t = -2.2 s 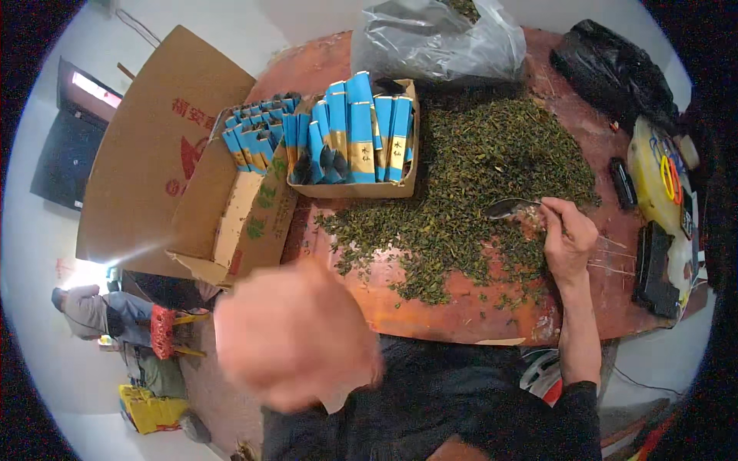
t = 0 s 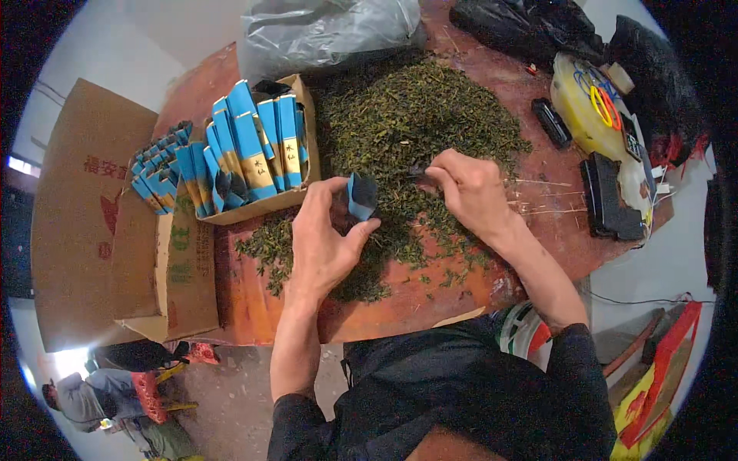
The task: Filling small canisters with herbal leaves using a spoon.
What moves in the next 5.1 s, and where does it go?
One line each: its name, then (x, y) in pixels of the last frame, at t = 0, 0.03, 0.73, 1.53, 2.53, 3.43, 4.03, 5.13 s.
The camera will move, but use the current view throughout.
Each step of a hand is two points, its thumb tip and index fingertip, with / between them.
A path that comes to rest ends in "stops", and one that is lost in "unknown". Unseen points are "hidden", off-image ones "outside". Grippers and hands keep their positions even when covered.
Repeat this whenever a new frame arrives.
metal spoon: (423, 173) (422, 173) (431, 166) (449, 152) (420, 163) (405, 159) (394, 270) (420, 194)
blue and gold tea pouch: (361, 199) (362, 199) (366, 192) (373, 185) (378, 183) (379, 183) (329, 178) (349, 188)
left hand: (374, 222)/(343, 181) (374, 225)/(343, 183) (371, 220)/(348, 183) (375, 218)/(352, 183) (380, 215)/(355, 180) (378, 215)/(354, 180) (346, 206)/(312, 177) (358, 215)/(329, 181)
right hand: (435, 168)/(437, 171) (433, 167)/(435, 169) (451, 159)/(448, 163) (474, 148)/(474, 153) (456, 174)/(438, 164) (446, 185)/(446, 176) (420, 238)/(424, 248) (439, 178)/(438, 180)

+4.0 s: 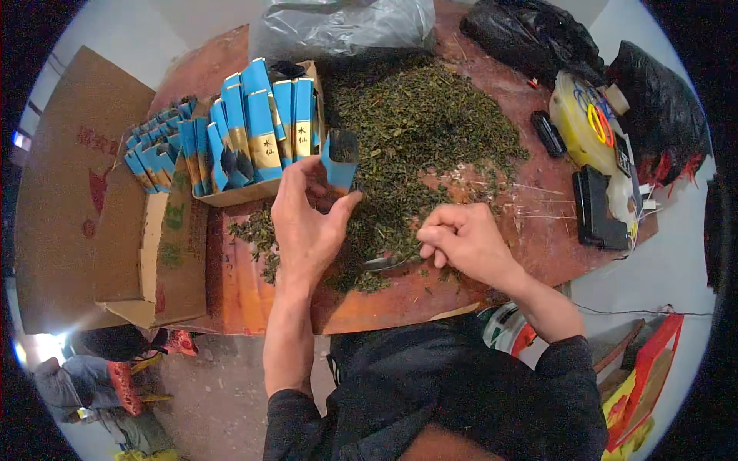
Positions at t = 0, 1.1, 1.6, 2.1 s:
metal spoon: (395, 262) (424, 189) (436, 177) (450, 152)
blue and gold tea pouch: (338, 165) (354, 177) (358, 177) (361, 177)
left hand: (352, 195)/(321, 162) (361, 206)/(335, 169) (364, 208)/(342, 171) (363, 208)/(341, 171)
right hand: (423, 231)/(425, 242) (444, 176)/(442, 177) (454, 167)/(455, 166) (476, 147)/(476, 148)

